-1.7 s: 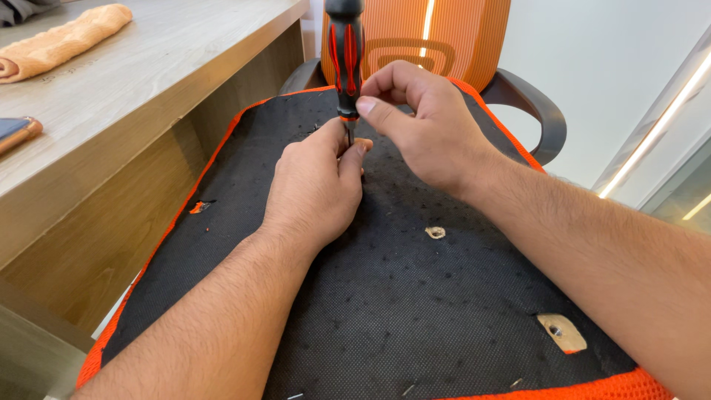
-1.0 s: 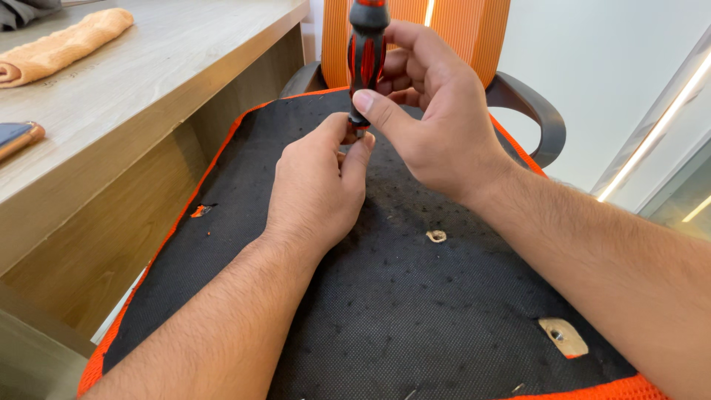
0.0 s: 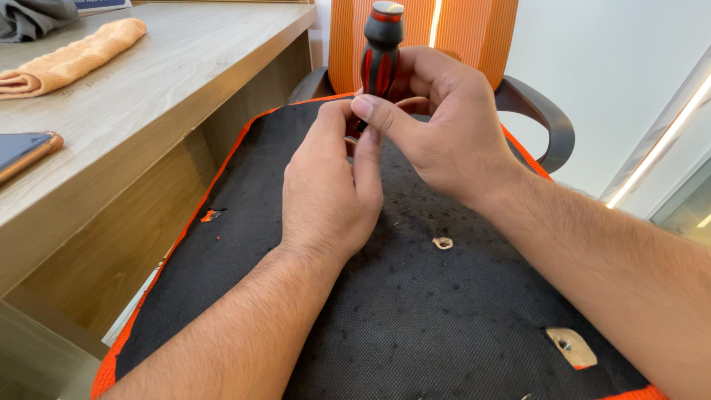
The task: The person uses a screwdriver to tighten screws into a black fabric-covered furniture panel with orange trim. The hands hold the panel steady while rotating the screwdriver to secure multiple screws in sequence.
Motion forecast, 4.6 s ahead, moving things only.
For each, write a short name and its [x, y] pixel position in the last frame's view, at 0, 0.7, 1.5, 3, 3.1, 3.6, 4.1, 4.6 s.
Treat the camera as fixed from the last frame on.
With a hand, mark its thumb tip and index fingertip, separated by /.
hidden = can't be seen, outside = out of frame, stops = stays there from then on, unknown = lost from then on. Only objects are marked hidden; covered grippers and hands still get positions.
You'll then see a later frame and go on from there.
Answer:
left hand: [377, 128]/[364, 111] [374, 132]/[366, 105] [379, 138]/[355, 121] [375, 136]/[356, 122] [374, 138]/[355, 125] [375, 137]/[358, 124] [372, 131]/[362, 113] [378, 136]/[365, 117]
right hand: [362, 105]/[369, 77] [355, 111]/[357, 106] [360, 116]/[367, 112] [361, 110]/[366, 101] [359, 113]/[370, 103] [362, 112]/[375, 101] [363, 106]/[362, 100] [366, 103]/[370, 93]

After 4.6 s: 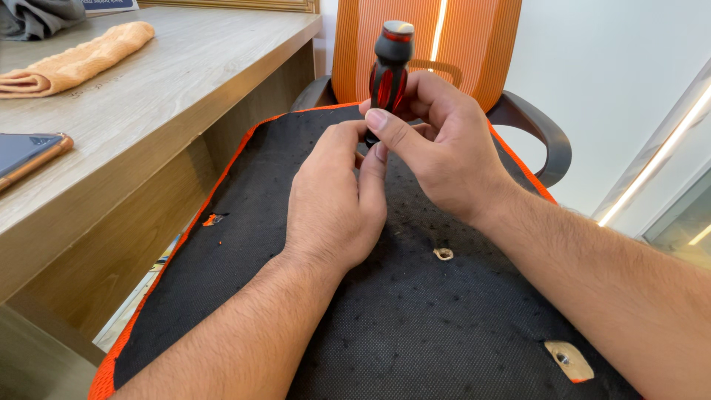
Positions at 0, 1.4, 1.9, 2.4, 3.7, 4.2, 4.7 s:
red and black screwdriver: [386, 94] [391, 96] [378, 97] [380, 99] [388, 100] [390, 92] [419, 82]
left hand: [384, 148]/[372, 128] [382, 150]/[363, 136] [386, 153]/[361, 132] [384, 157]/[362, 134] [389, 153]/[364, 134] [389, 149]/[370, 133] [399, 188]/[369, 159]
right hand: [374, 116]/[377, 106] [367, 123]/[374, 112] [369, 126]/[377, 118] [366, 127]/[372, 120] [368, 126]/[381, 116] [373, 110]/[383, 115] [395, 92]/[395, 78]

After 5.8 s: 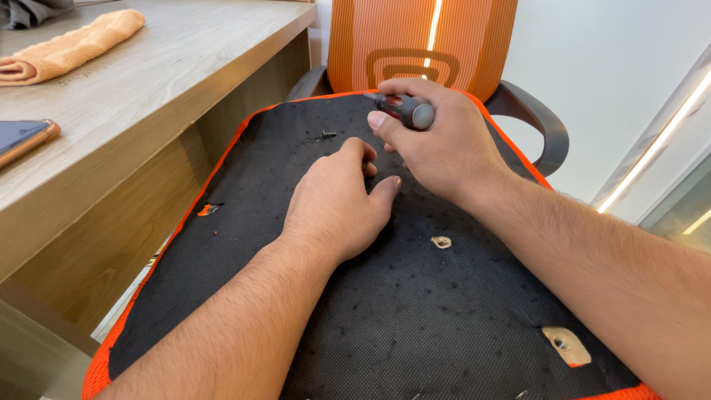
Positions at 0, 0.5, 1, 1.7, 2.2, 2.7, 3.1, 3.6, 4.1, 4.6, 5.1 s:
red and black screwdriver: [396, 107] [402, 118] [391, 108] [402, 118] [397, 109] [390, 115] [391, 110] [391, 101] [392, 118] [385, 126] [394, 106]
left hand: [397, 182]/[370, 158] [392, 172]/[353, 136] [388, 192]/[362, 166] [384, 181]/[352, 142] [385, 183]/[357, 150] [383, 189]/[359, 162] [383, 186]/[362, 162] [383, 189]/[358, 160] [385, 175]/[346, 132] [390, 168]/[359, 153] [377, 181]/[348, 159]
right hand: [375, 118]/[380, 94] [373, 123]/[379, 122] [373, 121]/[380, 94] [380, 122]/[385, 116] [382, 117]/[388, 106] [378, 124]/[379, 105] [377, 117]/[380, 103] [380, 106]/[383, 95] [382, 121]/[383, 120] [372, 133]/[374, 127] [381, 107]/[389, 104]

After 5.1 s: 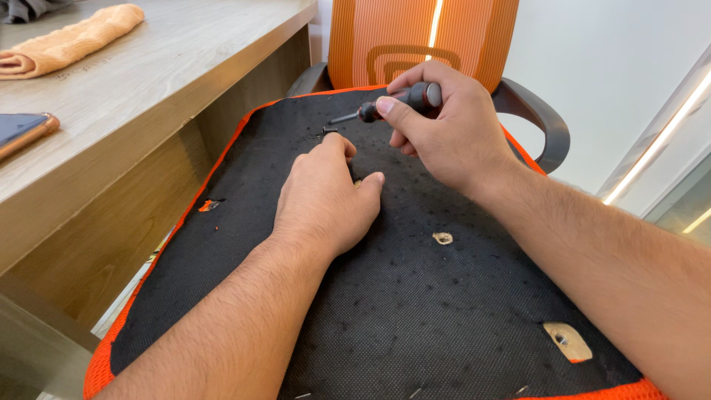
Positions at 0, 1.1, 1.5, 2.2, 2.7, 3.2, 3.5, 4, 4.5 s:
red and black screwdriver: [396, 101] [445, 83] [446, 79] [393, 66] [373, 65] [389, 66] [385, 66] [396, 67] [385, 68]
left hand: [378, 176]/[349, 154] [366, 158]/[348, 168] [373, 155]/[359, 164] [396, 168]/[389, 166] [391, 170]/[382, 165] [392, 173]/[388, 159] [395, 172]/[391, 155] [396, 168]/[392, 158] [393, 169]/[390, 165]
right hand: [383, 102]/[391, 99] [493, 25]/[468, 74] [493, 12]/[469, 69] [364, 113]/[376, 127] [369, 112]/[385, 119] [368, 112]/[379, 121] [369, 115]/[376, 113] [374, 110]/[382, 94] [404, 69]/[389, 66]

